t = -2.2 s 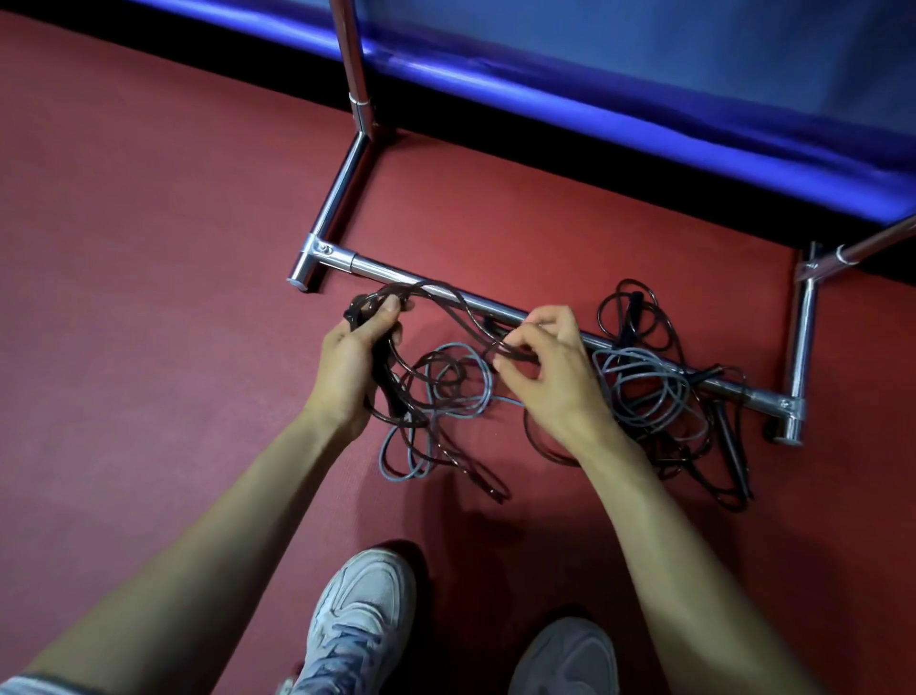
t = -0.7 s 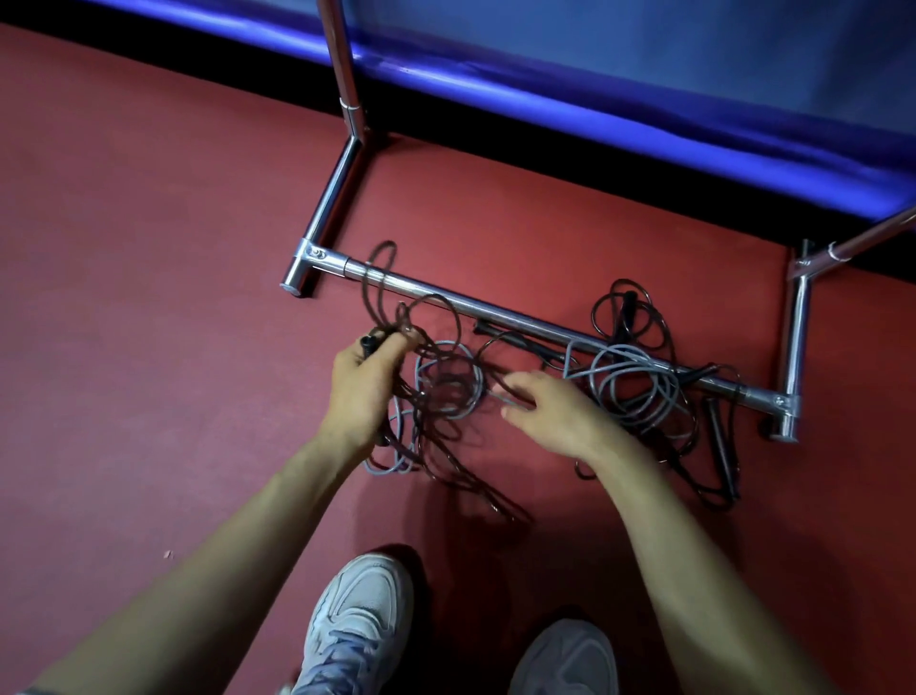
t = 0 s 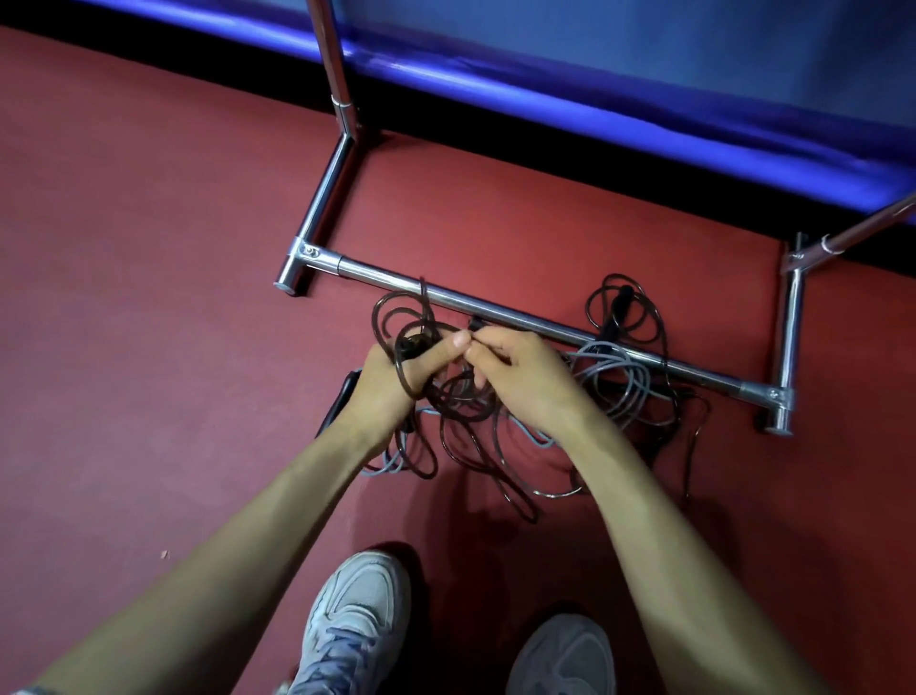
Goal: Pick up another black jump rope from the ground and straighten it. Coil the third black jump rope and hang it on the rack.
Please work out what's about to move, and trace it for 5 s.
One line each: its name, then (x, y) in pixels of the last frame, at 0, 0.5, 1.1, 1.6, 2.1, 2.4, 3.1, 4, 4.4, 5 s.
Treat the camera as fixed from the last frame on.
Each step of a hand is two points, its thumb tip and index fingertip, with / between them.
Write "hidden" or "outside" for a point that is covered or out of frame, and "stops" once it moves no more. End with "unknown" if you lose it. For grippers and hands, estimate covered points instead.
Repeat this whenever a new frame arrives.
black jump rope: (437, 380) (443, 330) (790, 361) hidden hidden hidden hidden hidden hidden hidden
left hand: (469, 341)/(471, 347) (415, 233)/(413, 246) (722, 271)/(642, 238) unknown
right hand: (461, 343)/(457, 370) (583, 395)/(597, 427) unknown

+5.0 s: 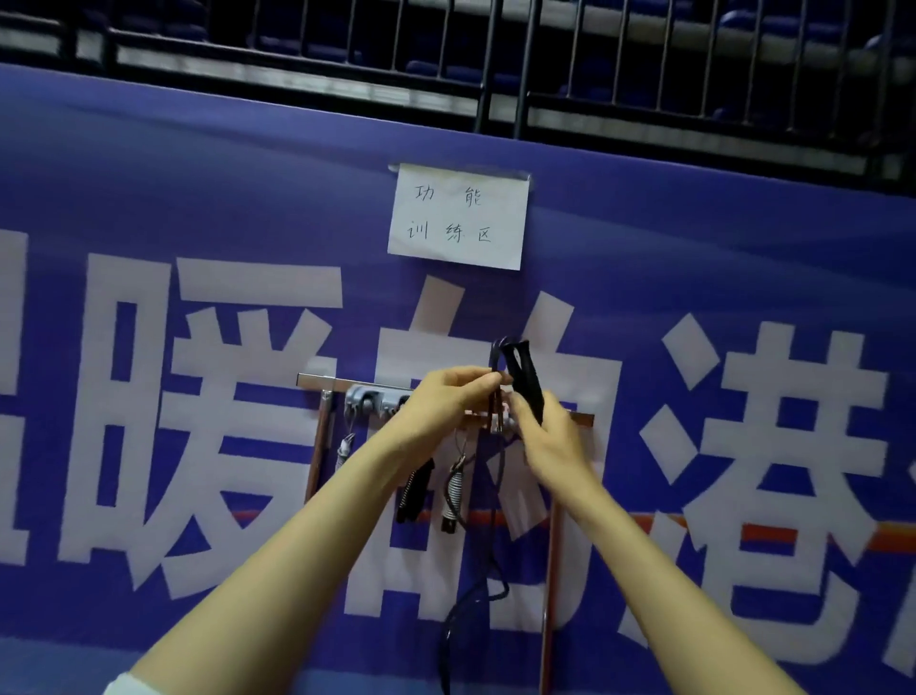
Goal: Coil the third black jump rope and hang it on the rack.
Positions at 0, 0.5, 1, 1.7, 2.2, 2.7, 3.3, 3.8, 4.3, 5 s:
black jump rope: (522, 383) (512, 404) (494, 430) (485, 442) (487, 436) (479, 445) (496, 402) (475, 395) (442, 513) (473, 427)
left hand: (499, 375)/(514, 380) (513, 355)/(509, 379) (476, 394)/(451, 369) (482, 388)/(462, 372) (493, 414)/(483, 416) (492, 400)/(497, 410) (490, 387)/(500, 411) (462, 453)/(465, 470) (452, 488)/(451, 480) (477, 439)/(498, 470)
right hand: (510, 388)/(502, 399) (471, 422)/(478, 407) (483, 448)/(486, 447) (465, 460)/(460, 469) (460, 452)/(456, 472) (452, 463)/(456, 486) (476, 415)/(468, 445) (467, 420)/(474, 449) (459, 544)/(471, 529) (487, 449)/(502, 429)

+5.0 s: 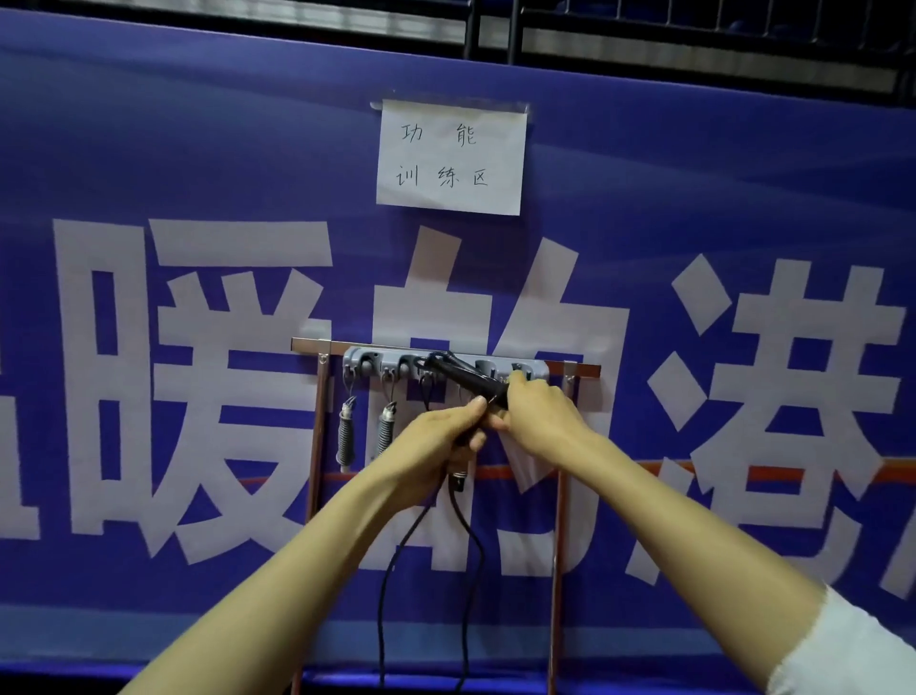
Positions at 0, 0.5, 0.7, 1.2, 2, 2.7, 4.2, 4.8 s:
black jump rope: (479, 383) (474, 372) (483, 364) (492, 367) (454, 476) (473, 402) (489, 421) (482, 435)
left hand: (485, 395)/(508, 427) (484, 407)/(500, 391) (494, 398)/(510, 370) (490, 415)/(508, 380) (450, 437)/(462, 432) (491, 410)/(513, 435) (481, 388)/(508, 418) (486, 412)/(509, 430)
right hand: (494, 405)/(510, 384) (467, 410)/(473, 427) (487, 359)/(492, 411) (500, 359)/(485, 404) (453, 490)/(451, 512) (512, 420)/(506, 388) (500, 397)/(482, 467) (480, 423)/(479, 489)

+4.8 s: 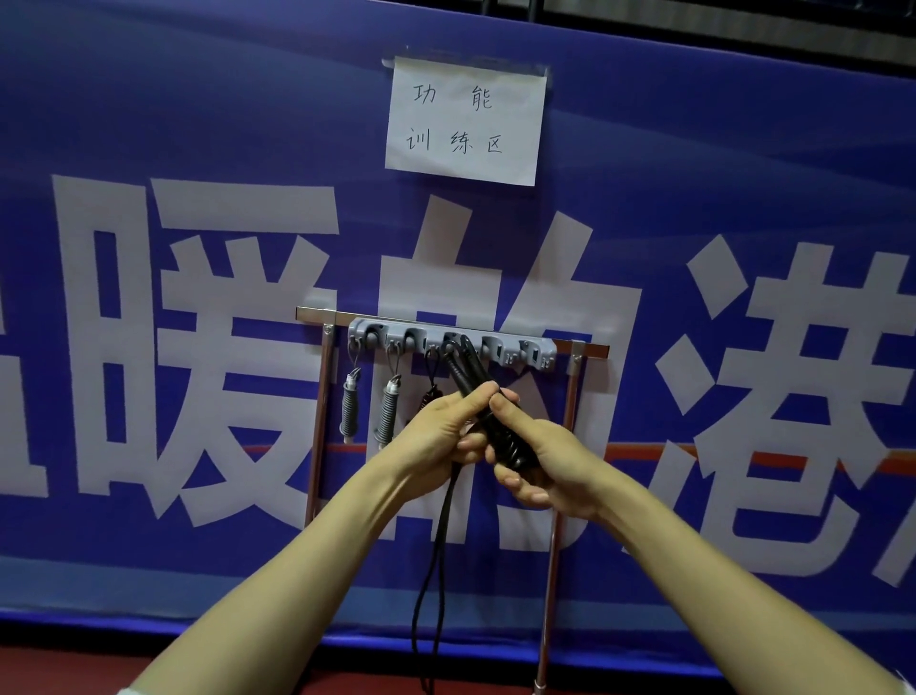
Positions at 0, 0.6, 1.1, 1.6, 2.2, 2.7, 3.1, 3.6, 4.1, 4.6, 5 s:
black jump rope: (491, 408) (499, 416) (506, 389) (510, 399) (480, 510) (512, 370) (524, 359) (535, 353) (537, 362) (531, 374) (516, 445)
left hand: (496, 384)/(519, 404) (504, 390)/(502, 421) (509, 387)/(520, 393) (498, 442)/(491, 456) (497, 480)/(496, 459) (519, 386)/(539, 405) (542, 398)/(532, 400) (538, 387)/(554, 359) (523, 400)/(535, 419) (507, 422)/(501, 430) (518, 411)/(507, 385)
right hand: (490, 396)/(486, 462) (494, 376)/(475, 449) (509, 373)/(485, 408) (520, 377)/(481, 426) (474, 510)/(504, 540) (538, 394)/(542, 368) (538, 364)/(544, 338) (544, 332)/(516, 374) (542, 351)/(530, 382) (546, 350)/(529, 385) (508, 433)/(476, 491)

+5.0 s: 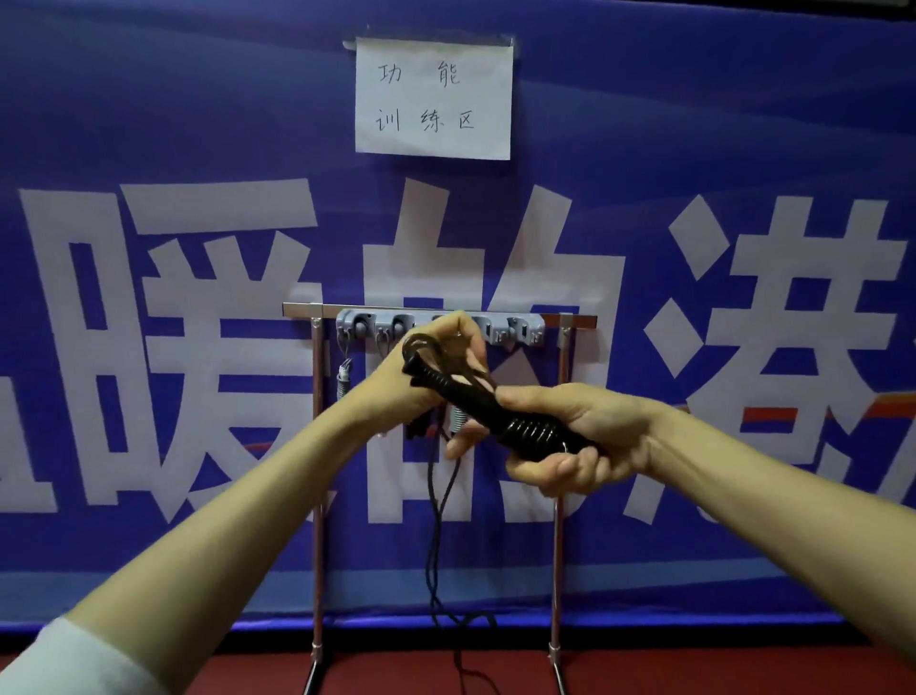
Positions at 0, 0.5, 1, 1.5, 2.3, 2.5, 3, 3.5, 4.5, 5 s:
black jump rope: (498, 416) (501, 360) (507, 362) (512, 362) (510, 391) (511, 420) (507, 366) (506, 330) (509, 353) (578, 283)
left hand: (498, 383)/(486, 359) (491, 370)/(505, 419) (501, 380)/(504, 389) (513, 386)/(501, 389) (488, 411)/(506, 414) (485, 410)/(496, 400) (506, 373)/(486, 373) (511, 355)/(515, 365) (510, 360)/(519, 345) (471, 434)/(466, 443)
right hand: (487, 404)/(462, 462) (508, 364)/(507, 329) (502, 380)/(508, 363) (515, 336)/(504, 375) (505, 361)/(485, 404) (499, 400)/(511, 461) (502, 369)/(505, 345) (514, 338)/(517, 311) (510, 317)/(495, 367) (573, 259)/(560, 316)

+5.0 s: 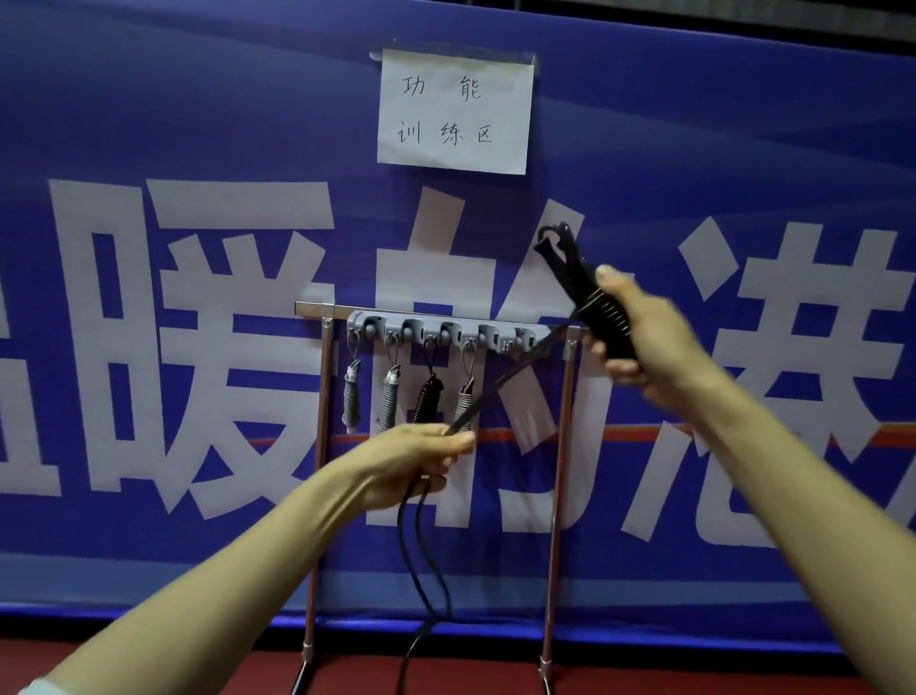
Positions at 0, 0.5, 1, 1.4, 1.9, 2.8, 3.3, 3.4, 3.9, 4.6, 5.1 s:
black jump rope: (590, 298) (531, 329) (524, 354) (507, 466) (507, 374) (519, 373) (543, 378) (544, 379) (519, 459) (513, 374) (519, 377)
left hand: (479, 439)/(473, 447) (505, 391)/(498, 402) (499, 397)/(503, 402) (488, 434)/(492, 429) (489, 366)/(516, 409) (507, 373)/(520, 367) (489, 419)/(507, 436) (493, 427)/(501, 432) (486, 432)/(500, 426) (507, 381)/(509, 410) (508, 372)/(514, 398)
right hand: (586, 275)/(570, 329) (530, 300)/(526, 347) (515, 322)/(514, 369) (486, 438)/(488, 502) (502, 375)/(510, 350) (509, 354)/(511, 399) (535, 347)/(536, 400) (532, 348)/(532, 401) (494, 431)/(523, 503) (513, 382)/(515, 343) (508, 385)/(520, 347)

